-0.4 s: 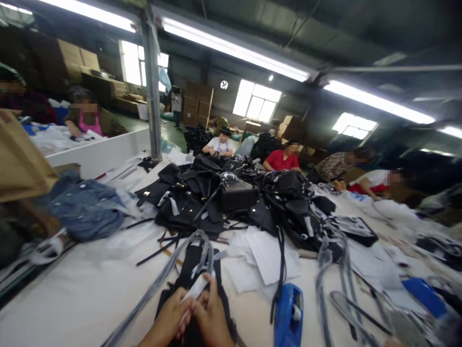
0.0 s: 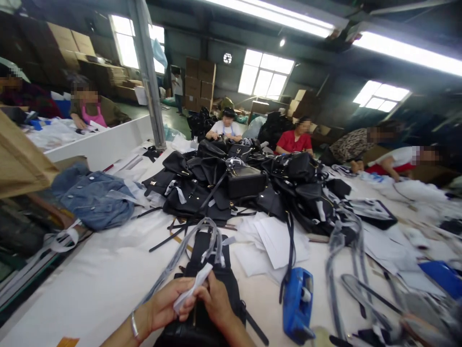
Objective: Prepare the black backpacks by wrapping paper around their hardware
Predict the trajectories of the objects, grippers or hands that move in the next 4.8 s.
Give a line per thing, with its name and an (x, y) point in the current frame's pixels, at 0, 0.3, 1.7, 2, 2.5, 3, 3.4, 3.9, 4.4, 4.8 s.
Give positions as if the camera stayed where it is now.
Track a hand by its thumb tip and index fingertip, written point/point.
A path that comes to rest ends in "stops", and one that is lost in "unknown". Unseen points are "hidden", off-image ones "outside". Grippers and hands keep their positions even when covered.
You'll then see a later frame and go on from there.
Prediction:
white wrapping paper: hidden hidden (227, 291) (233, 287) (251, 303) (256, 298) stops
left hand: (198, 280)/(199, 292) (203, 279)/(205, 293) (225, 280)/(222, 280) (235, 279)/(232, 276) (263, 298)/(263, 287) (262, 286)/(263, 278) (261, 282)/(261, 281) (261, 283)/(257, 286) (267, 295)/(262, 290) (262, 293)/(260, 293)
right hand: (195, 288)/(199, 279) (206, 283)/(209, 277) unknown

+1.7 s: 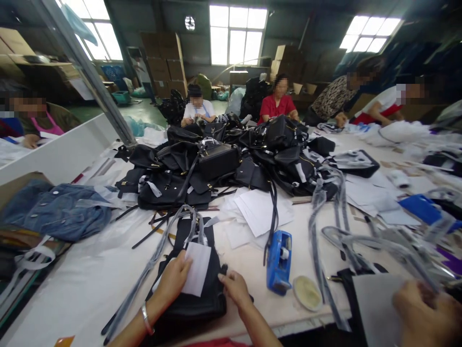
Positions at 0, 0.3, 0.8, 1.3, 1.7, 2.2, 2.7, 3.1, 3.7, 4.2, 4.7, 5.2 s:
white wrapping paper: (196, 269) (203, 263) (217, 274) (223, 269) (225, 268) (226, 266) (227, 269) (227, 266) (234, 264) (231, 274) (229, 279) (229, 279)
left hand: (191, 259)/(191, 260) (202, 256)/(204, 254) (225, 268)/(230, 258) (224, 257)/(230, 249) (226, 253)/(230, 253) (228, 254)/(228, 257) (233, 264)/(231, 260) (231, 263)/(231, 263) (227, 276)/(237, 265) (240, 266)/(235, 267) (239, 268)/(234, 267) (238, 269)/(233, 269)

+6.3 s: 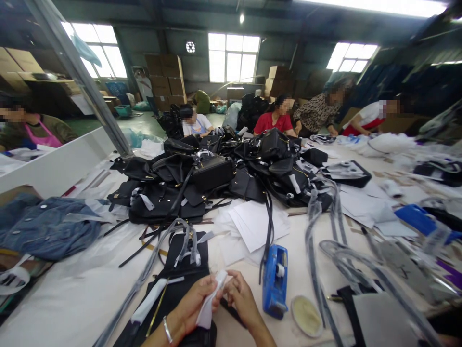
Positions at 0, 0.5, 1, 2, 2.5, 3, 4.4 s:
black backpack with plastic-sleeved straps: (177, 296) (177, 296) (177, 296) (177, 296) (177, 296) (177, 296) (179, 271)
left hand: (219, 282)/(219, 286) (218, 289)/(225, 299) (222, 298)/(226, 305) (223, 296)/(221, 299) (222, 297)/(218, 302) (226, 311)/(223, 304) unknown
right hand: (227, 282)/(226, 275) (228, 278)/(228, 276) (220, 299)/(222, 287) (284, 309)/(283, 321) (267, 319)/(264, 319) (226, 307)/(221, 293) (182, 231)/(180, 221)

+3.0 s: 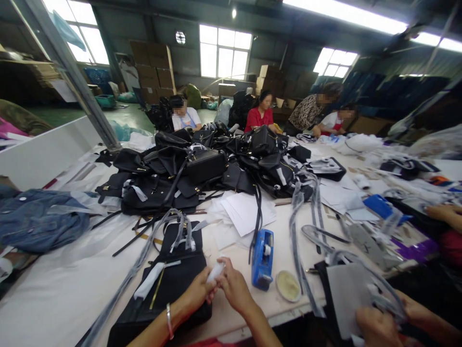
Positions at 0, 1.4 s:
black backpack with plastic-sleeved straps: (172, 283) (173, 256)
right hand: (221, 277)/(217, 266) (177, 219)/(175, 211)

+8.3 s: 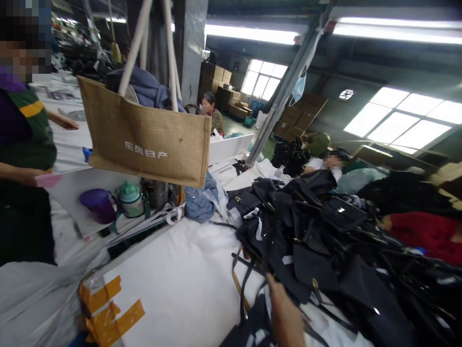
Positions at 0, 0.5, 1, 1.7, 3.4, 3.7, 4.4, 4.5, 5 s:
black backpack with bare straps: (256, 330) outside outside stops
clear plastic strap sleeve: hidden hidden hidden (206, 280) hidden hidden outside (239, 343) (220, 312)

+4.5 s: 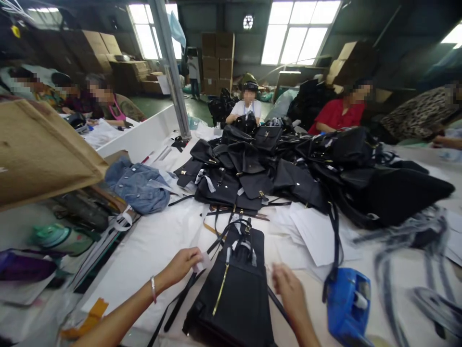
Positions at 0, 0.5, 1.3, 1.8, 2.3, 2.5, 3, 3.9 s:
clear plastic strap sleeve: (202, 258) (185, 253) (172, 244) (177, 232) stops
left hand: (203, 256)/(202, 264) (183, 260)/(186, 257) (171, 249)/(171, 251) (175, 242)/(174, 242) (173, 243)/(174, 243) (173, 243)/(174, 243) (173, 244)/(174, 243) (172, 245)/(179, 238)
right hand: (278, 267)/(276, 281) (188, 254)/(191, 265) (187, 268)/(188, 269) (205, 231)/(202, 233) (209, 234)/(205, 234) (208, 233)/(206, 234) (207, 233)/(204, 234) (209, 237)/(205, 240)

